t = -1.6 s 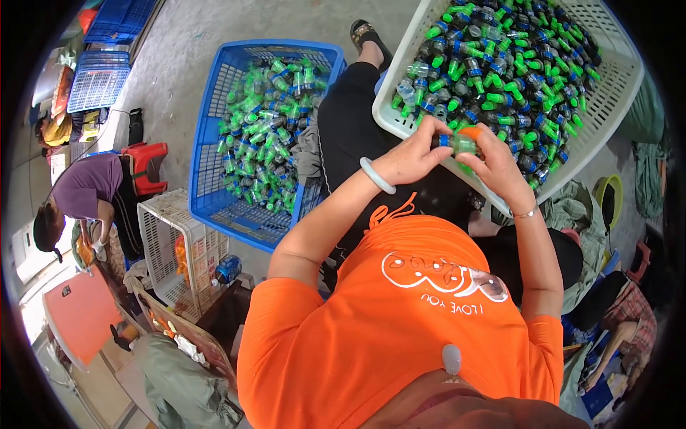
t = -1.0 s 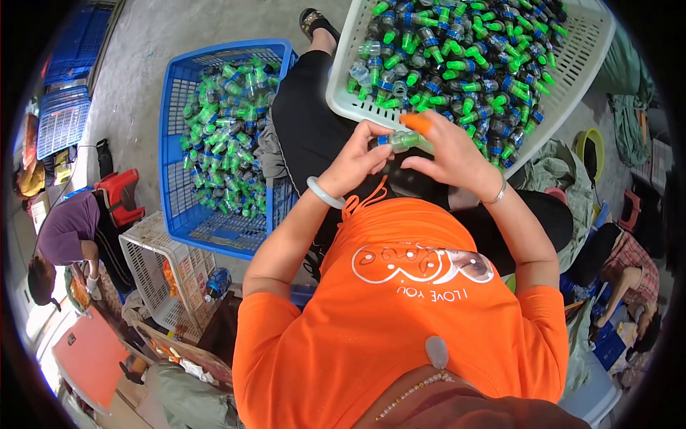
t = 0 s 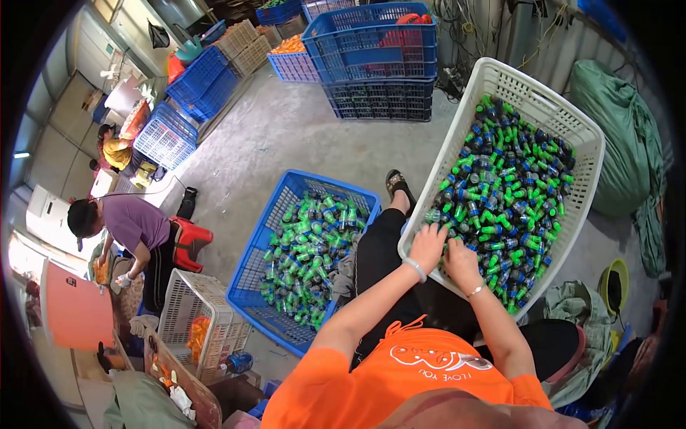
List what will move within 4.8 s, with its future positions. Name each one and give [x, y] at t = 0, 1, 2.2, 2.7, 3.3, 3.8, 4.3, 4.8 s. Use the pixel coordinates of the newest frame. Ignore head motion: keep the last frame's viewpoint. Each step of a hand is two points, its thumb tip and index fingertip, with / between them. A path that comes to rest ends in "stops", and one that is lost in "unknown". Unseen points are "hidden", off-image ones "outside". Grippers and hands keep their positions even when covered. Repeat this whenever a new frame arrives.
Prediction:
small green-tipped bottle: hidden [453, 269] [350, 251] hidden hidden hidden hidden hidden
small green-tipped bottle: hidden hidden hidden hidden [468, 251] [458, 273] [432, 284] [333, 250]
left hand: [439, 241]/[443, 229] [454, 276]/[452, 263] [358, 256]/[355, 242] [465, 219]/[473, 210] [465, 256]/[460, 249] [452, 261]/[446, 259] [430, 275]/[429, 265] [336, 251]/[330, 240]
right hand: [448, 254]/[452, 248] [465, 264]/[463, 260] [422, 233]/[431, 221] [471, 257]/[471, 248] [476, 258]/[478, 245] [457, 278]/[459, 270] [436, 278]/[434, 294] [413, 241]/[424, 239]

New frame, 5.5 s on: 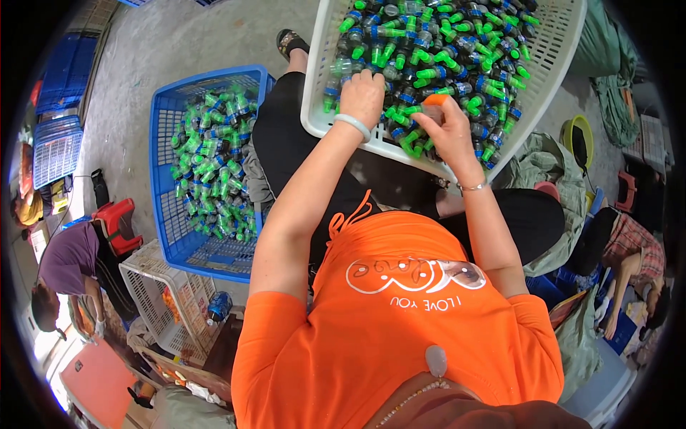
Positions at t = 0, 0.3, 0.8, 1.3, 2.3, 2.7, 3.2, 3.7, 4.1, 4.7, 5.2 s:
small green-tipped bottle: hidden [376, 109] [375, 133] [367, 156] hidden hidden hidden hidden hidden hidden hidden
small green-tipped bottle: hidden hidden hidden hidden hidden hidden [386, 122] [380, 135] [373, 152] hidden hidden
left hand: [377, 94]/[378, 83] [368, 98]/[376, 95] [366, 122]/[364, 105] [350, 131]/[356, 113] [350, 100]/[348, 87] [356, 95]/[351, 81] [384, 133]/[376, 122] [374, 142]/[369, 127] [369, 162]/[364, 144] [349, 92]/[351, 72] [370, 80]/[372, 55]
right hand: [419, 113]/[428, 103] [407, 121]/[407, 97] [381, 124]/[372, 111] [368, 164]/[370, 143] [366, 98]/[362, 85] [417, 106]/[424, 92] [396, 118]/[397, 109] [389, 146]/[392, 132] [379, 167]/[385, 155] [387, 33]/[388, 18] [408, 64]/[415, 53]

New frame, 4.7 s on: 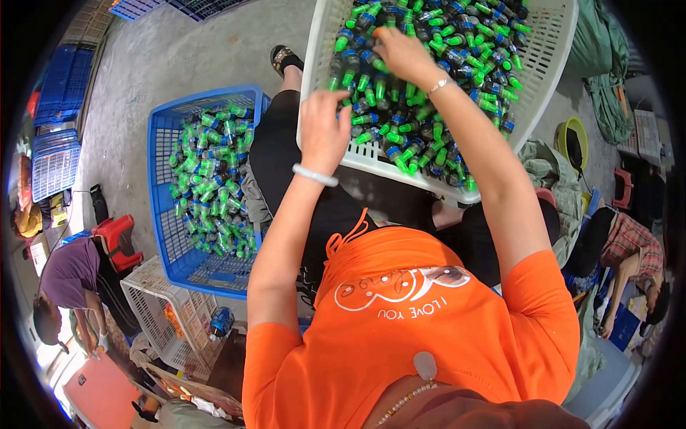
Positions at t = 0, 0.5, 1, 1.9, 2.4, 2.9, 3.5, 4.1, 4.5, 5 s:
pink plastic basin: [544, 198] [544, 198] [544, 198] [544, 198] [544, 198] [544, 198] [544, 198] [544, 198] [544, 198] [531, 219]
small green-tipped bottle: hidden hidden [375, 121] [381, 162] hidden hidden hidden hidden hidden hidden
left hand: [344, 112]/[345, 92] [365, 97]/[366, 71] [373, 127]/[366, 109] [378, 175]/[380, 156] [194, 136]/[179, 126] [412, 187]/[419, 173] [410, 188]/[415, 173] [411, 189]/[416, 173] [408, 184]/[414, 167] [396, 182]/[406, 164]
right hand: [381, 48]/[382, 33] [402, 80]/[409, 68] [403, 119]/[401, 104] [388, 176]/[383, 152] [400, 180]/[393, 160] [547, 158]/[551, 147] [477, 10]/[497, 6] [397, 18]/[417, 4] [377, 53]/[389, 26] [541, 231]/[545, 238]

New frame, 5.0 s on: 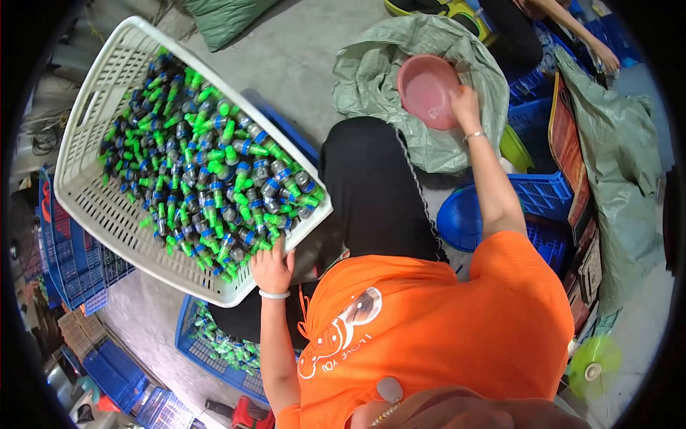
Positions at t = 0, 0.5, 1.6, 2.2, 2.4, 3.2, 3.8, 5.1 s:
pink plastic basin: [431, 92] [427, 89] [418, 50] [425, 88] [422, 104] [408, 139] [408, 138] [415, 136]
heap of clear plastic caps: hidden hidden hidden [415, 100] [413, 108] [402, 139] [404, 138] [411, 132]
right hand: [448, 89]/[459, 86] [457, 93]/[461, 84] [445, 68]/[445, 41] [433, 108]/[451, 89] [432, 125]/[440, 103] [414, 146]/[411, 135] [411, 158]/[408, 157] [416, 162]/[412, 162]

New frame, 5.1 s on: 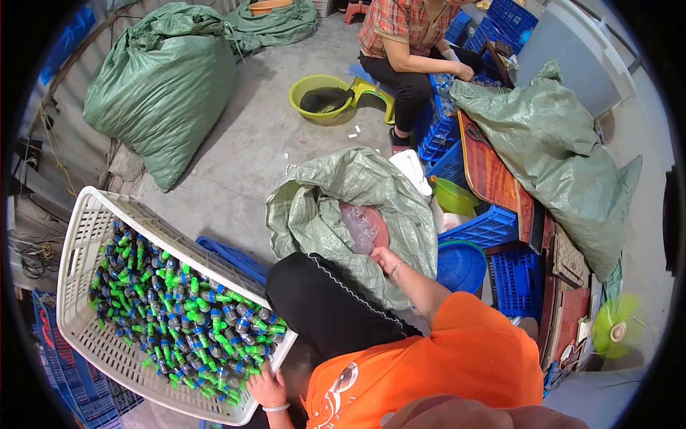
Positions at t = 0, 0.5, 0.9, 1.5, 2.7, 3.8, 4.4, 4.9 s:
pink plastic basin: [364, 230] [380, 216] [372, 225] [364, 220] [374, 207] [402, 213] [221, 212] [134, 274]
heap of clear plastic caps: [358, 228] [372, 211] [365, 220] [359, 216] [370, 205] [405, 207] [224, 210] [146, 290]
left hand: [279, 370]/[264, 362] [279, 370]/[265, 361] [278, 372]/[264, 362] [278, 370]/[263, 361] [278, 369]/[263, 361] [283, 365]/[268, 355] [267, 367]/[251, 361] [213, 352]/[193, 345]
right hand: [372, 254]/[368, 255] [389, 235]/[379, 231] [387, 241]/[378, 240] [382, 238]/[375, 234] [400, 223]/[395, 219] [432, 223]/[422, 217] [261, 208]/[250, 201] [139, 264]/[122, 245]

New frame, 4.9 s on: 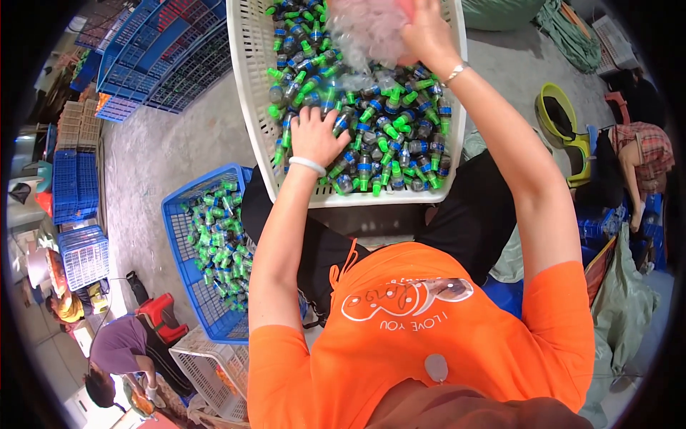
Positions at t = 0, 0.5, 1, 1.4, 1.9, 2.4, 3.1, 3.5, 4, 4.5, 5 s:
pink plastic basin: [372, 19] [492, 48] [513, 209] [523, 198] [523, 198] [523, 198] [523, 198] [523, 198] [523, 198] hidden hidden
heap of clear plastic caps: [367, 38] [359, 57] stops
left hand: [343, 134]/[334, 112] [377, 218]/[377, 195] [354, 210]/[354, 197] [355, 210]/[359, 194] [356, 212]/[361, 197] [295, 204]/[292, 193] [266, 208]/[264, 209] [258, 216]/[256, 217] [256, 207]/[253, 206] [273, 215]/[272, 210] [337, 221]/[338, 216]
right hand: [409, 20]/outside [521, 62]/[538, 35] [519, 229]/[538, 221] [642, 258]/[641, 222] [563, 235]/[551, 215] [406, 234]/[404, 234] [363, 197]/[363, 187] [357, 224]/[359, 215] [356, 225]/[360, 220] [348, 247]/[341, 244] [358, 241]/[352, 236]

